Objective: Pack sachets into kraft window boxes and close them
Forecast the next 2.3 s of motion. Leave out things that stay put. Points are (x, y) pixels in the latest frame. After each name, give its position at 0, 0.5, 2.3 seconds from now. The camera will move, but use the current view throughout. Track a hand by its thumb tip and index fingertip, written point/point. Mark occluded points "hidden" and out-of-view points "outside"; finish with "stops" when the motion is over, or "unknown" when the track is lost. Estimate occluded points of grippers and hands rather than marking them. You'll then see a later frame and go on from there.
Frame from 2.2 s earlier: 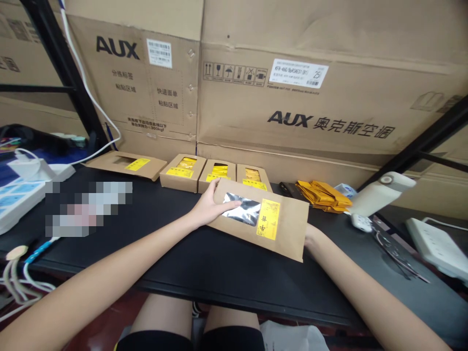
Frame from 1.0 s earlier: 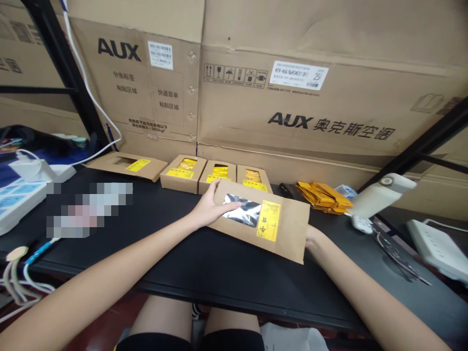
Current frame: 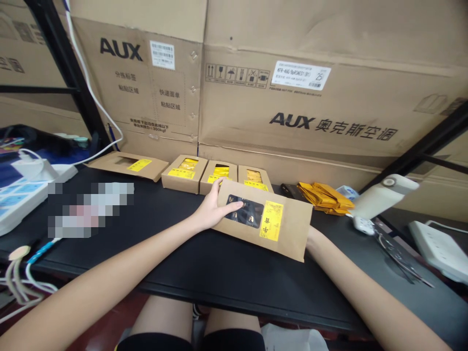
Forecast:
kraft window box with yellow label: (259, 218) (239, 181) (254, 208)
left hand: (242, 203)/(229, 179) (221, 178)/(206, 171) (239, 200)/(222, 172)
right hand: (269, 211)/(275, 215) (289, 193)/(287, 193) unknown

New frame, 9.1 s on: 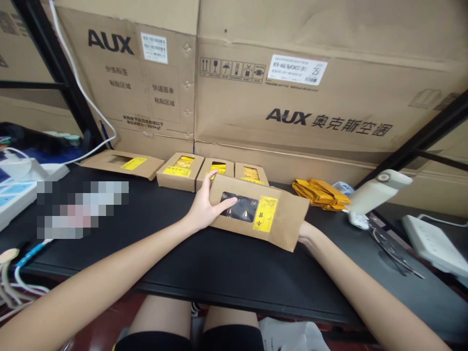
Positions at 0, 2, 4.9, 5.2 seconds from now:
kraft window box with yellow label: (253, 213) (248, 205) (247, 202) (244, 198)
left hand: (236, 199)/(220, 170) (233, 195)/(217, 173) (231, 192)/(215, 173) (228, 189)/(211, 172)

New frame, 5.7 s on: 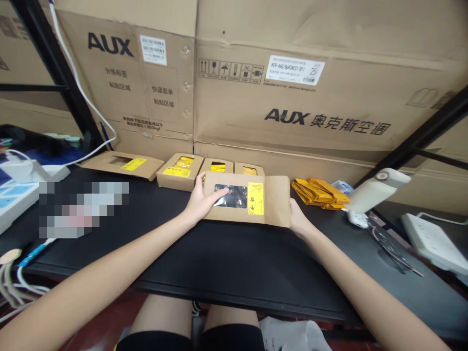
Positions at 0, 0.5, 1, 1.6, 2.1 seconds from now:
right hand: (264, 217)/(267, 208) (266, 208)/(261, 194) (267, 212)/(261, 190) (269, 203)/(259, 199) (268, 208)/(257, 203)

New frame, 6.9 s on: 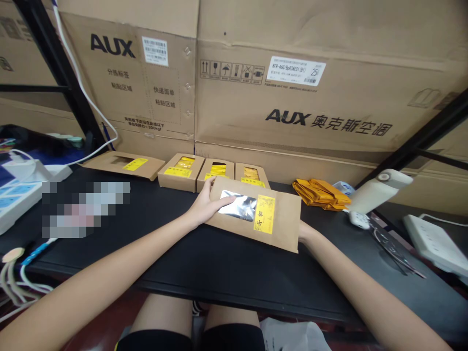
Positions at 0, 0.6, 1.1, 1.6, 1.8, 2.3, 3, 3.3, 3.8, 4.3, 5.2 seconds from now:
kraft window box with yellow label: (252, 212) (253, 202) (253, 224) (251, 243) (253, 232) (252, 221) (252, 231) (250, 236) (251, 238) (250, 233) (252, 231)
left hand: (235, 198)/(221, 179) (226, 182)/(217, 175) (236, 204)/(241, 191) (243, 213)/(245, 204) (241, 205)/(239, 197) (238, 199)/(233, 193) (238, 198)/(234, 197) (234, 196)/(226, 179) (236, 197)/(237, 191) (239, 198)/(235, 189) (238, 196)/(234, 193)
right hand: (268, 217)/(264, 208) (279, 204)/(273, 191) unknown

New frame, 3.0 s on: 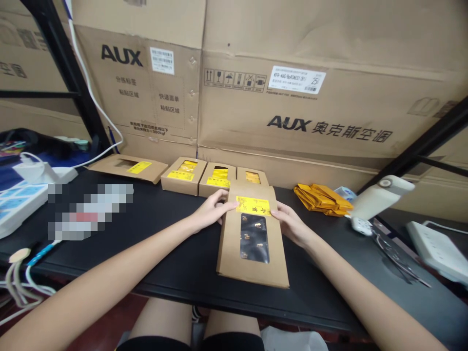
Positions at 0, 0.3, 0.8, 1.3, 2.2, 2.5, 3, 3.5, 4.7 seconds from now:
left hand: (240, 202)/(235, 200) (236, 199)/(228, 182) (237, 200)/(239, 194) (241, 201)/(237, 193) (239, 200)/(236, 197) stops

